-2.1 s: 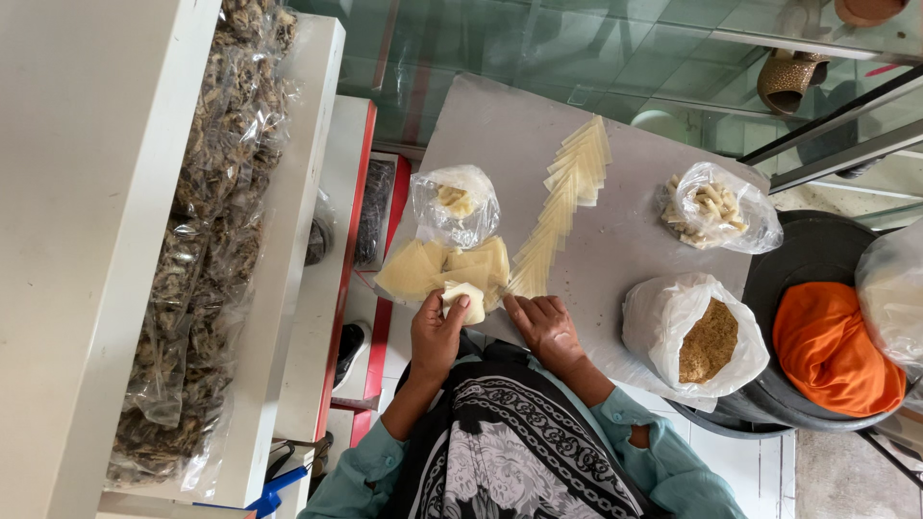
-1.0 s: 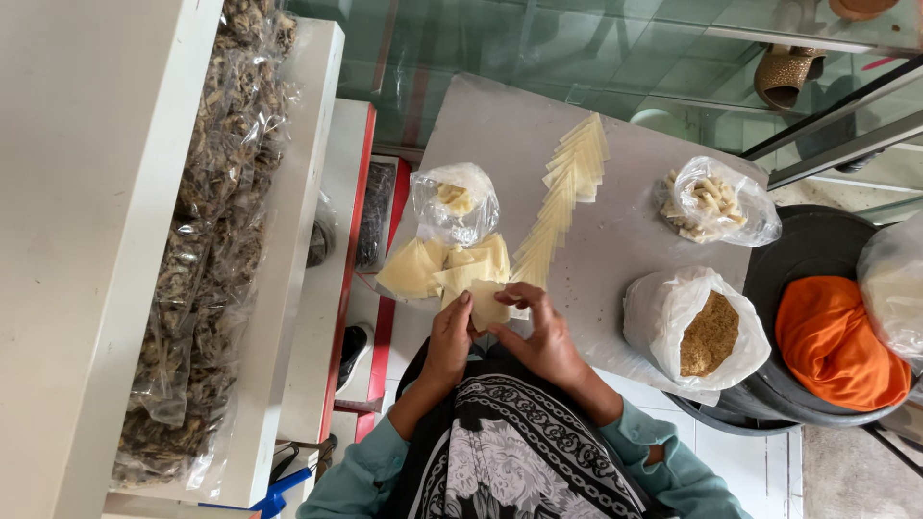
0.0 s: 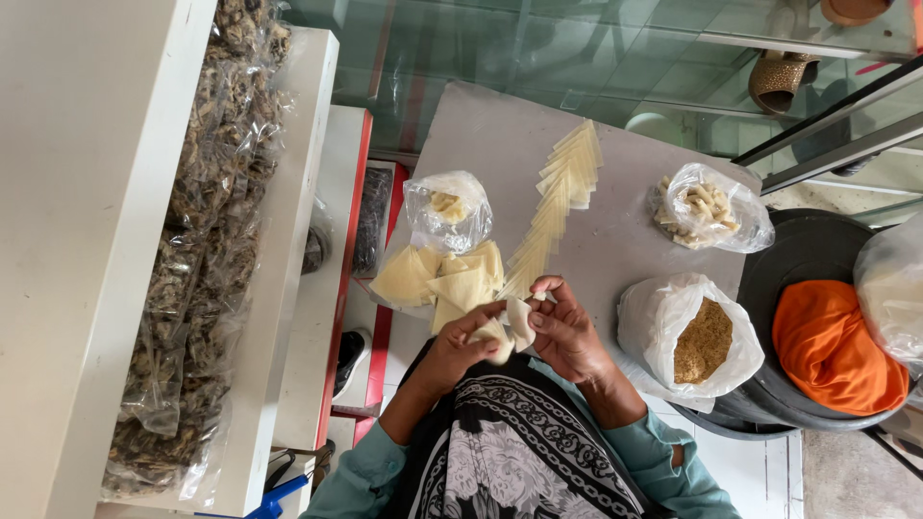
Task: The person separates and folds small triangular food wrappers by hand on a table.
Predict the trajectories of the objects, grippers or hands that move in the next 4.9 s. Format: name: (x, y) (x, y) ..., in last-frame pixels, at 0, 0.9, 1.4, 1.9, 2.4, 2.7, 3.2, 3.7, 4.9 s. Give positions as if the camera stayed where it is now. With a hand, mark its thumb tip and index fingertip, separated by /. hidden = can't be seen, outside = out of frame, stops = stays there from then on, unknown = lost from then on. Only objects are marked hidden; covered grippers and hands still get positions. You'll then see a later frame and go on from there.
small stack of triangular wrappers: (493, 339) (488, 346) (490, 327) (454, 306) (447, 305) (444, 310) (444, 313) (456, 310) (482, 310)
thin triangular wrapper: (519, 321) (511, 335) (521, 303) (515, 304) hidden hidden hidden hidden hidden
left hand: (496, 344)/(500, 339) (489, 327)/(503, 319) (485, 313)/(493, 305) (446, 298)/(453, 287) (435, 301)/(443, 290) (432, 306)/(440, 295) (432, 307)/(442, 298) (425, 304)/(449, 297) (491, 322)/(485, 312)
right hand: (534, 316)/(536, 288) (537, 333)/(548, 308) (550, 302)/(566, 260) (549, 283)/(563, 252) (521, 325)/(506, 293) (514, 335)/(498, 305) (510, 339)/(497, 309) (519, 319)/(528, 295) (510, 333)/(519, 289)

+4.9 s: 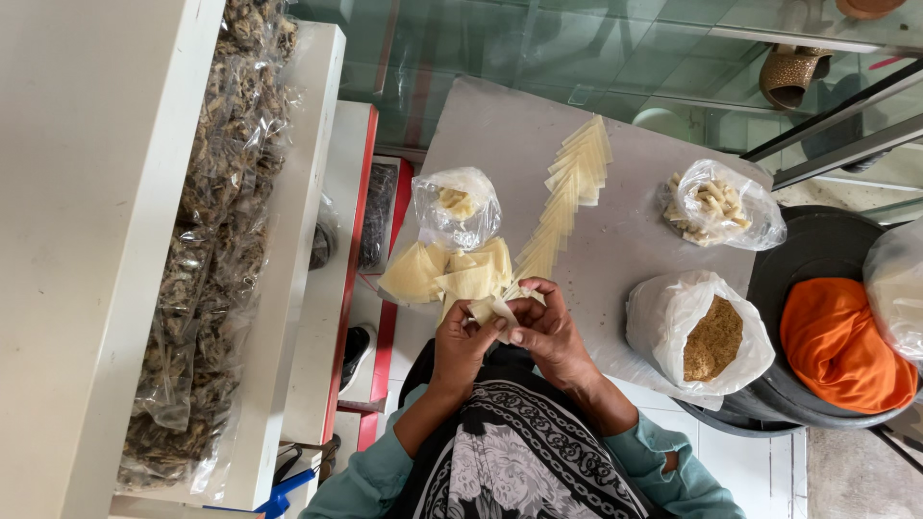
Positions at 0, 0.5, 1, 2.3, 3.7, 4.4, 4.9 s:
small stack of triangular wrappers: (487, 308) (458, 309) (451, 310) (454, 315) (499, 314) (493, 312) (488, 313)
thin triangular wrapper: (516, 294) (518, 313) (524, 300) (521, 301) hidden hidden hidden
left hand: (497, 321)/(490, 311) (453, 305)/(457, 304) (445, 308)/(447, 306) (449, 311)/(454, 310) (501, 321)/(502, 319) (500, 319)/(498, 319) (486, 314)/(483, 310)
right hand: (516, 332)/(525, 288) (549, 288)/(566, 262) (519, 339)/(507, 317) (508, 348)/(492, 326) (519, 325)/(525, 298) (511, 331)/(522, 295) (542, 304)/(553, 276)

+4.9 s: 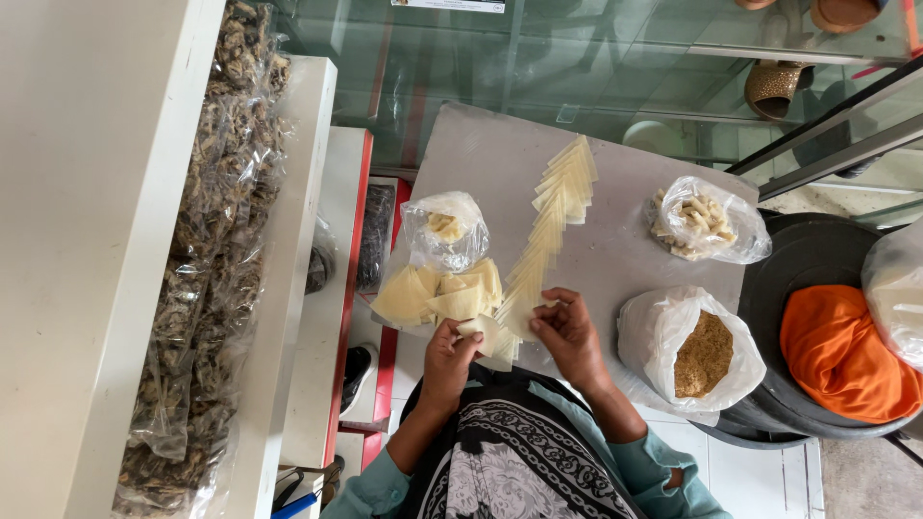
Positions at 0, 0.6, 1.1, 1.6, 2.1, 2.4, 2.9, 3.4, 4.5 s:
small stack of triangular wrappers: (482, 333) (449, 323) (465, 299) (465, 306) (465, 306) (465, 306) (465, 306) (465, 306) hidden
left hand: (479, 334)/(476, 331) (452, 320)/(451, 314) (466, 294)/(461, 282) (497, 366)/(506, 350) (499, 359)/(514, 338) (496, 361)/(513, 338) (497, 360)/(510, 340) (497, 361)/(513, 339) (502, 327)/(517, 283)
right hand: (534, 323)/(544, 294) (472, 337)/(469, 320) (569, 314)/(557, 297) (539, 336)/(525, 315) (527, 354)/(520, 314) (540, 365)/(525, 315) (553, 350)/(519, 317) (548, 346)/(511, 320) (552, 327)/(522, 304)

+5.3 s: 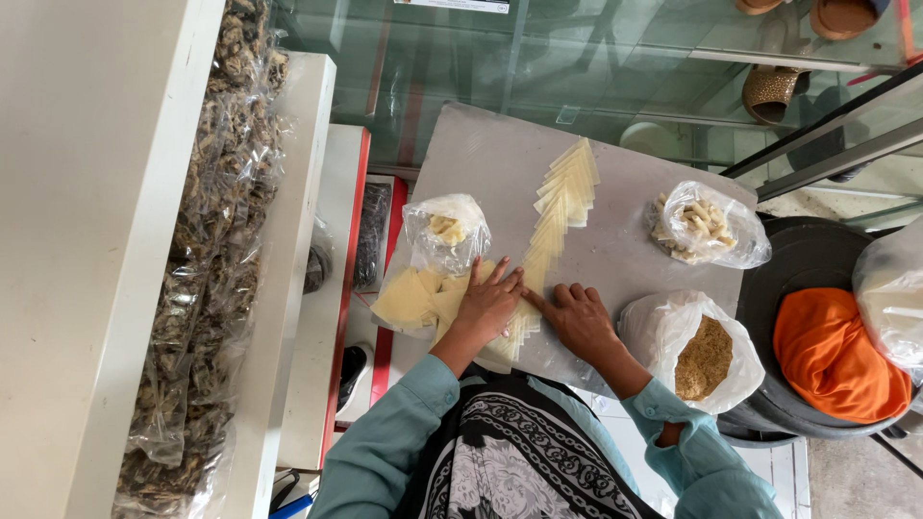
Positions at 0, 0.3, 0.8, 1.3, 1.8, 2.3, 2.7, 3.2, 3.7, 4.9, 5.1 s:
left hand: (502, 323)/(523, 282) (501, 327)/(522, 278) (502, 304)/(518, 277) (513, 293)/(513, 288) (509, 291)/(514, 286) (507, 287)/(512, 285) (517, 273)/(521, 257) (509, 284)/(521, 272) (511, 290)/(511, 281) (431, 216)/(437, 215) (441, 221)/(453, 213)
right hand: (559, 312)/(526, 288) (555, 304)/(528, 278) (560, 286)/(529, 262) (561, 279)/(530, 255) (561, 274)/(531, 253) (565, 266)/(546, 227) (472, 246)/(442, 231) (454, 220)/(437, 204) (472, 210)/(455, 199) (468, 195)/(462, 198) (460, 187)/(461, 197)

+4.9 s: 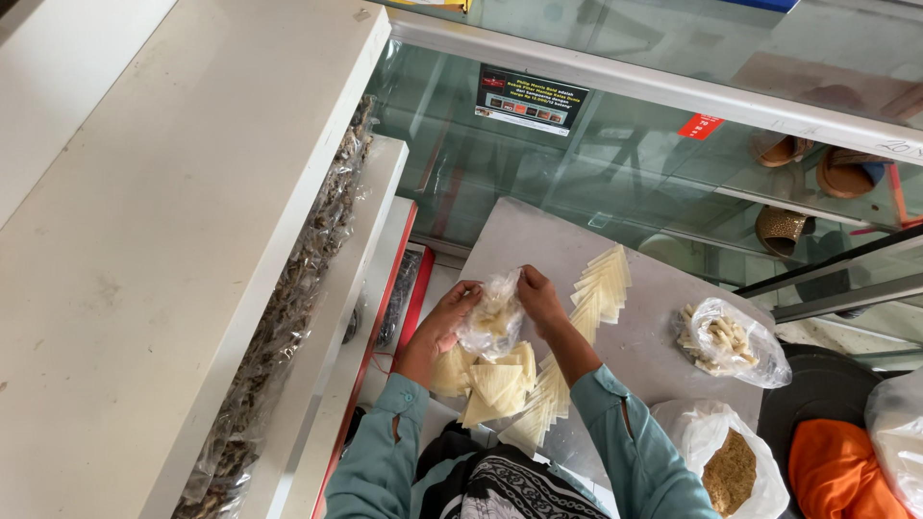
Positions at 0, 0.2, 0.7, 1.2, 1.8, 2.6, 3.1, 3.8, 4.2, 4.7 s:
small clear plastic bag of pale dough paste: (492, 314) (503, 315) (504, 305) (474, 288) (495, 283) (487, 281) stops
left hand: (478, 292)/(483, 290) (489, 299)/(501, 292) (486, 294)/(494, 280) (447, 275)/(465, 267) (490, 274)/(493, 257) (478, 275)/(481, 260) (461, 277)/(468, 255) (549, 381)/(556, 340) (553, 388)/(571, 337) (553, 387)/(570, 340)
right hand: (516, 276)/(509, 278) (510, 267)/(509, 276) (542, 287)/(526, 281) (513, 303)/(520, 285) (526, 302)/(513, 279) (509, 315)/(488, 298) (565, 327)/(554, 307) (583, 387)/(572, 364) (575, 392)/(570, 360) (594, 392)/(577, 357)

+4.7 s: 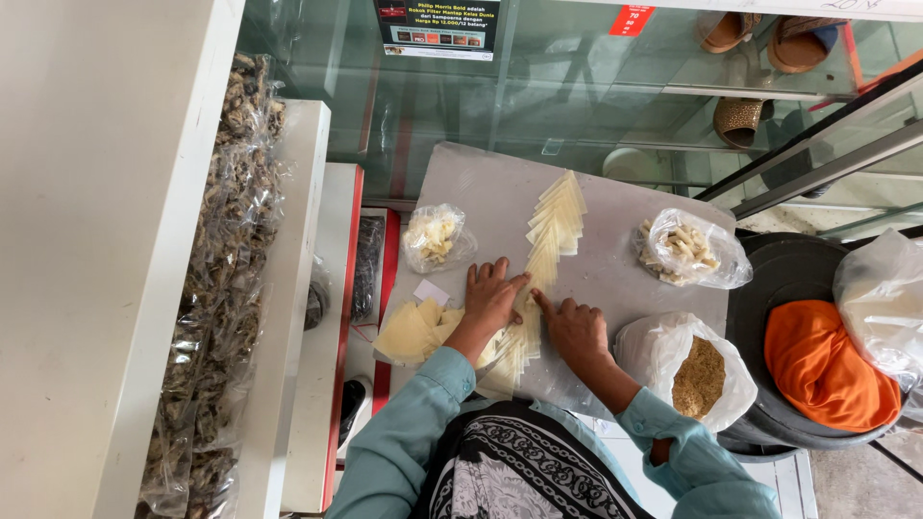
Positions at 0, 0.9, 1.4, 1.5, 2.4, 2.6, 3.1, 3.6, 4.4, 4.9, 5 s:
left hand: (518, 323)/(528, 275) (519, 323)/(528, 275) (518, 323)/(522, 274) (518, 323)/(522, 272) (518, 318)/(524, 273) (538, 284)/(526, 271) (535, 301)/(532, 261) (537, 283)/(528, 254) (535, 274)/(530, 256) stops
right hand: (558, 320)/(537, 290) (558, 318)/(527, 297) (565, 297)/(533, 276) (566, 292)/(533, 272) (571, 262)/(537, 245) (567, 264)/(535, 245) (565, 264)/(536, 243) (562, 264)/(534, 245) (570, 255)/(545, 232) (577, 249)/(558, 229) (585, 244)/(568, 226)

